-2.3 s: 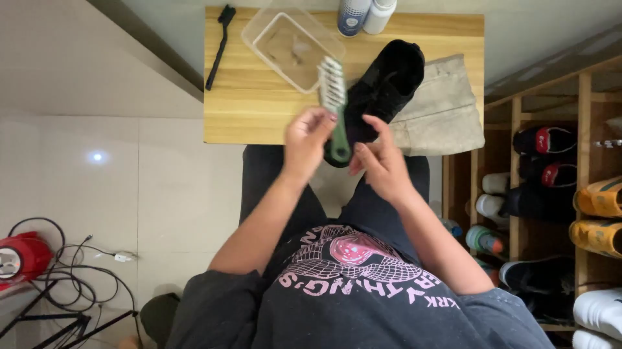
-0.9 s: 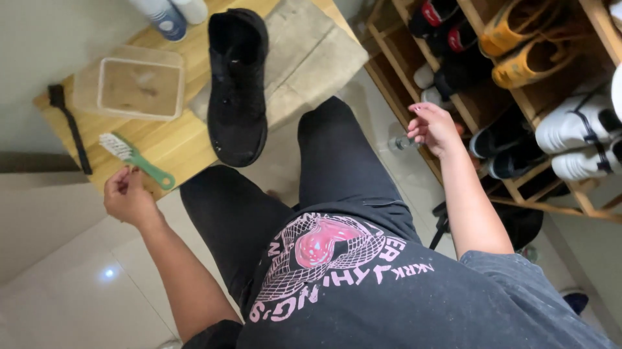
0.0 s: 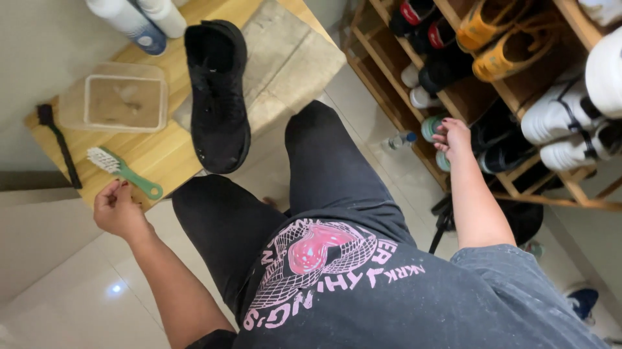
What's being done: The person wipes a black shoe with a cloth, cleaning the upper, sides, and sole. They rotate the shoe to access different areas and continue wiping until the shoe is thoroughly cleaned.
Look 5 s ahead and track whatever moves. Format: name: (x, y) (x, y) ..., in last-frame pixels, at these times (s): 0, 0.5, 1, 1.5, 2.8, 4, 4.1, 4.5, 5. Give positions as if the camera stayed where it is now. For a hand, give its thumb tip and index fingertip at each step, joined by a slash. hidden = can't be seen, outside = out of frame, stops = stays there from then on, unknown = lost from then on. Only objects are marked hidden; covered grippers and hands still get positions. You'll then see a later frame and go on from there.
beige cloth: (280, 64) (280, 64) (280, 64) (275, 64) (248, 82) (242, 49) (229, 55) (246, 79) (229, 68)
left hand: (124, 187)/(117, 181) (122, 183)/(112, 182) (185, 158)/(166, 150) (240, 150)/(195, 106) (249, 152)/(218, 121) (224, 79)/(215, 71) (217, 78)/(212, 68) (225, 88)/(210, 62) (204, 127)/(183, 110)
right hand: (445, 123)/(444, 118) (427, 96)/(433, 89) (361, 68)/(365, 58) (327, 68)/(346, 58) (269, 82)/(267, 73) (252, 56)/(249, 52) (231, 85)/(228, 86) (282, 108)/(282, 110) (256, 98)/(234, 78)

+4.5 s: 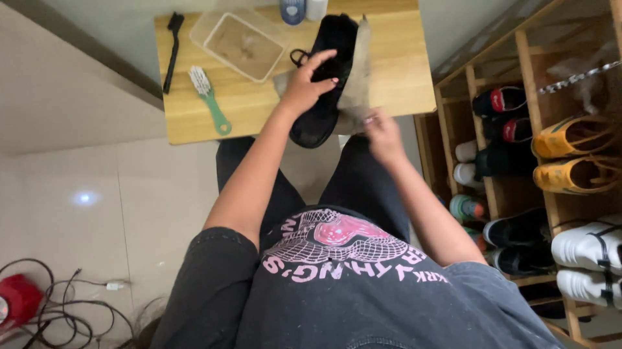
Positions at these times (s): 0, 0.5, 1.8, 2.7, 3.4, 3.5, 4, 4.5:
beige cloth: (356, 82) (351, 66) (352, 83) (355, 88) (361, 76) (360, 78) (380, 88) (371, 87)
left hand: (336, 80)/(337, 54) (299, 102)/(289, 79) (296, 106)/(290, 87) (299, 106)/(292, 86) (300, 105)/(294, 87) (299, 105)/(294, 87) (346, 79)/(344, 46) (351, 75)/(351, 24)
right hand: (367, 121)/(365, 122) (352, 101)/(345, 76) (343, 122)/(341, 118) (350, 121)/(349, 119) (345, 98)/(348, 103) (343, 105)/(346, 110) (428, 82)/(435, 90) (390, 62)/(391, 62)

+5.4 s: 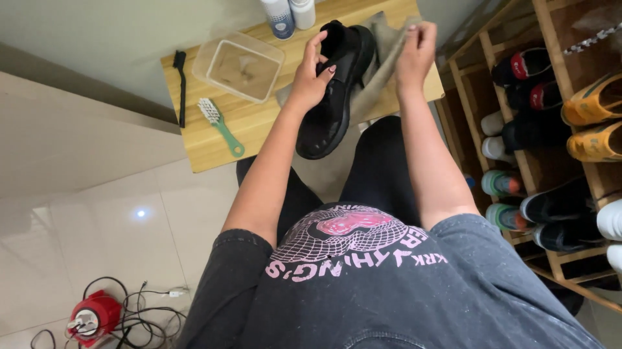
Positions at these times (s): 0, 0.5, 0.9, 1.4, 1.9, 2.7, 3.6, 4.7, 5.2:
beige cloth: (379, 68) (380, 53) (373, 65) (380, 64) (369, 61) (356, 59) (348, 68) (351, 78) (386, 77)
left hand: (332, 68)/(326, 33) (343, 74)/(334, 35) (341, 71)/(330, 32) (333, 66)/(319, 30) (332, 65)/(316, 30) (326, 64)/(309, 30) (324, 60)/(304, 30) (323, 62)/(310, 36) (318, 65)/(317, 49)
right hand: (416, 28)/(409, 34) (376, 61)/(371, 43) (370, 87)/(367, 70) (381, 52)/(375, 50) (358, 84)/(354, 75) (354, 94)/(349, 94) (361, 117)/(357, 112) (359, 132)/(355, 131) (418, 93)/(421, 95)

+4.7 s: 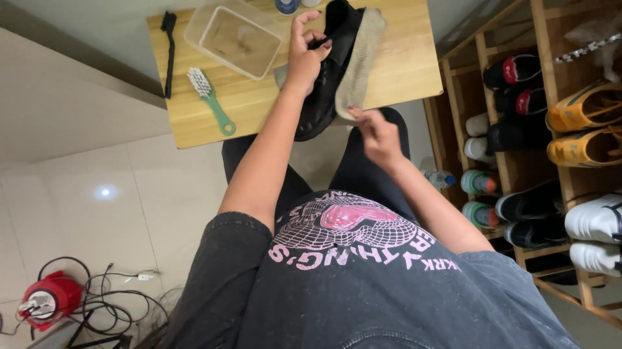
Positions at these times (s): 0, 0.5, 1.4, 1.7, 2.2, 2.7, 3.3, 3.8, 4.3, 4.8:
black lace-up shoe: (328, 72) (345, 83) (347, 65) (351, 68) (337, 68) (341, 71) (348, 76) (345, 74) (347, 69) (343, 68)
beige cloth: (358, 65) (391, 68) (380, 61) (380, 71) (365, 79) (372, 59) (381, 78) (377, 76) (309, 92) (309, 92)
left hand: (328, 46)/(317, 16) (326, 47)/(327, 29) (336, 41)/(347, 33) (346, 42)/(357, 38) (312, 41)/(319, 34) (325, 41)/(338, 35) (342, 43)/(354, 42) (336, 41)/(349, 39) (347, 40)/(360, 29) (281, 75)/(278, 60)
right hand: (359, 122)/(355, 120) (420, 88)/(424, 90) (379, 106)/(378, 111) (400, 117)/(396, 120) (351, 147)/(351, 154) (375, 81)/(375, 91) (384, 144)/(379, 145) (375, 123)/(373, 127) (399, 131)/(393, 132) (366, 63)/(376, 50)

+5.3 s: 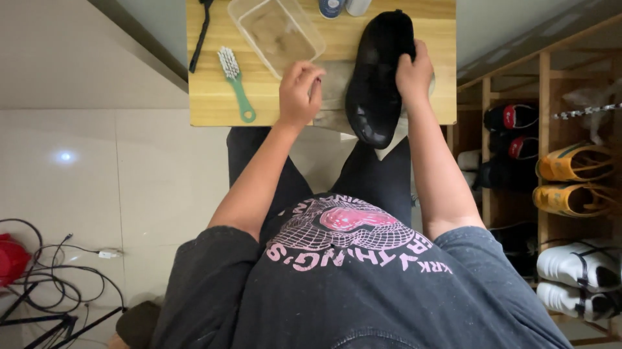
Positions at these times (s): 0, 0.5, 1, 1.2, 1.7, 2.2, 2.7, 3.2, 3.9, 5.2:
black lace-up shoe: (380, 79) (391, 98) (391, 99) (390, 101) (386, 102) (388, 100) (387, 98) stops
beige cloth: (335, 94) (344, 91) (352, 86) (353, 84) (364, 75) (353, 85) (352, 91) (358, 72) (357, 70) (346, 100)
left hand: (316, 76)/(325, 73) (333, 91)/(326, 86) (359, 36)/(361, 37) (382, 47)/(384, 32) (358, 85)/(376, 68) (349, 72)/(359, 49) (335, 108)/(359, 97) (353, 86)/(373, 66) (360, 73)/(377, 53) (330, 102)/(350, 91)
right hand: (410, 57)/(406, 41) (417, 83)/(417, 67) (416, 82)/(418, 68) (414, 81)/(416, 69) (416, 89)/(414, 77) stops

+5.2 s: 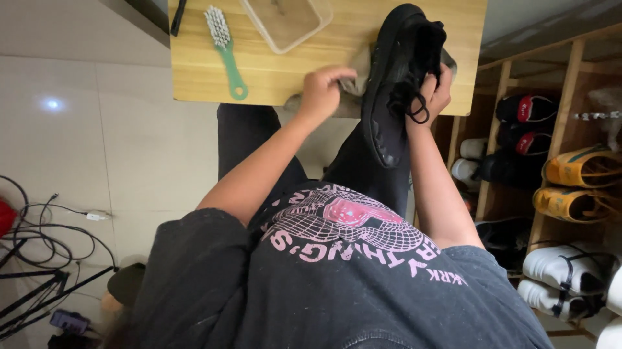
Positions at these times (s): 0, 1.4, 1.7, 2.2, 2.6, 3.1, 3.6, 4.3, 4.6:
beige cloth: (350, 85) (359, 72) (352, 90) (347, 66) (377, 60) (352, 72) (357, 77) (387, 32) (387, 25)
left hand: (332, 86)/(356, 75) (368, 49)/(374, 38) (367, 71)/(372, 71) (337, 27)/(339, 29) (367, 73)/(390, 68) (347, 50)/(353, 34) (352, 72)/(360, 59) (382, 46)/(403, 23) (377, 51)/(395, 29)

